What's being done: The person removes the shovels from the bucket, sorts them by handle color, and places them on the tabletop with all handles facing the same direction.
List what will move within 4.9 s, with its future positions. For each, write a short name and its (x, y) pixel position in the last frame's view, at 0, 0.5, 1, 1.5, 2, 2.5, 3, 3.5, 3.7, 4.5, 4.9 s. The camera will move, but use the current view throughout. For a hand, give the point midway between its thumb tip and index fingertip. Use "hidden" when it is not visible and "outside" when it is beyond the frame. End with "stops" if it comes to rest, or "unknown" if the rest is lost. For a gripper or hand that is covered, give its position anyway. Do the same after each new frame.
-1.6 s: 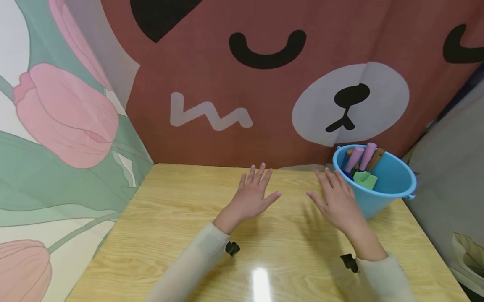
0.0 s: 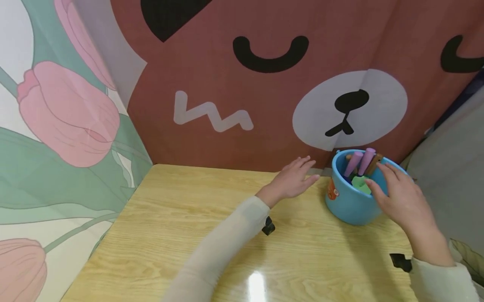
light blue plastic bucket: (365, 187) (365, 187) (365, 187) (365, 187) (362, 185) (356, 184) (349, 185) (344, 187) (342, 188) (331, 189) (326, 190)
purple shovel with pink handle: (350, 169) (350, 169) (350, 169) (350, 169) (350, 168) (345, 168) (338, 168) (332, 170) (331, 170) (318, 172) (313, 173)
left hand: (320, 168) (336, 162) (342, 161) (348, 163) (349, 164) (343, 164) unknown
right hand: (375, 171) (394, 170) (392, 168) (390, 166) (397, 168) (391, 168) (382, 169) (376, 170) (373, 171) (359, 171) (358, 172)

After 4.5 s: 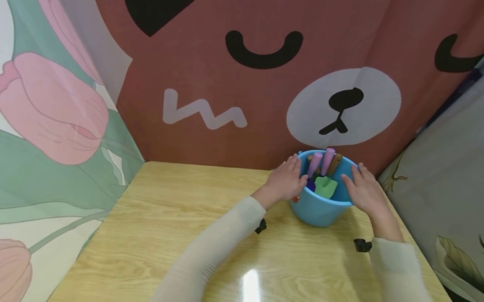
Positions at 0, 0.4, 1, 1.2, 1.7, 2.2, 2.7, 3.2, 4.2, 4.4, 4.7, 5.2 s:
light blue plastic bucket: (324, 189) (318, 190) (310, 191) (309, 191) (301, 191) (295, 191) (289, 192) (284, 192) (272, 192) (270, 192) (269, 193) (265, 193)
purple shovel with pink handle: (312, 170) (307, 172) (301, 174) (299, 174) (291, 174) (284, 175) (279, 176) (274, 177) (262, 177) (260, 178) (259, 177) (255, 178)
right hand: (352, 169) (351, 171) (342, 172) (340, 172) (330, 172) (324, 172) (318, 173) (312, 172) (300, 172) (299, 172) unknown

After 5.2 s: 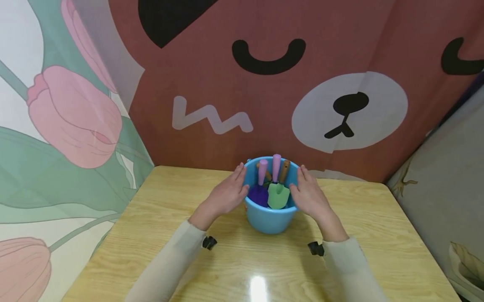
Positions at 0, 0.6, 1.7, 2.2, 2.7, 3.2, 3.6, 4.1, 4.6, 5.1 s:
light blue plastic bucket: (271, 195) (264, 196) (258, 199) stops
purple shovel with pink handle: (261, 181) (255, 183) (248, 185) stops
left hand: (250, 176) (243, 178) (236, 179) stops

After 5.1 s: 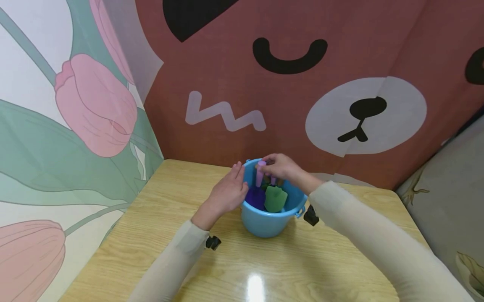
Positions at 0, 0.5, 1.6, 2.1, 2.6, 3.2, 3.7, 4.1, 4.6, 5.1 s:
purple shovel with pink handle: (258, 185) (257, 184) (260, 182) (270, 180) (273, 176) (281, 174) (288, 172) (293, 170) (304, 169) (314, 168)
right hand: (262, 165) (261, 166) (263, 163) (277, 153) (287, 147) (300, 143) (309, 140) (318, 139) (331, 139) (342, 138)

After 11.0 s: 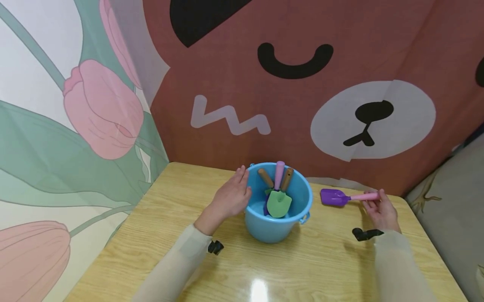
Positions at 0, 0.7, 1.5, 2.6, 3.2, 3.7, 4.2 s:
right hand: (381, 189) (380, 188) (379, 189) (383, 194) (386, 195) (394, 196) unknown

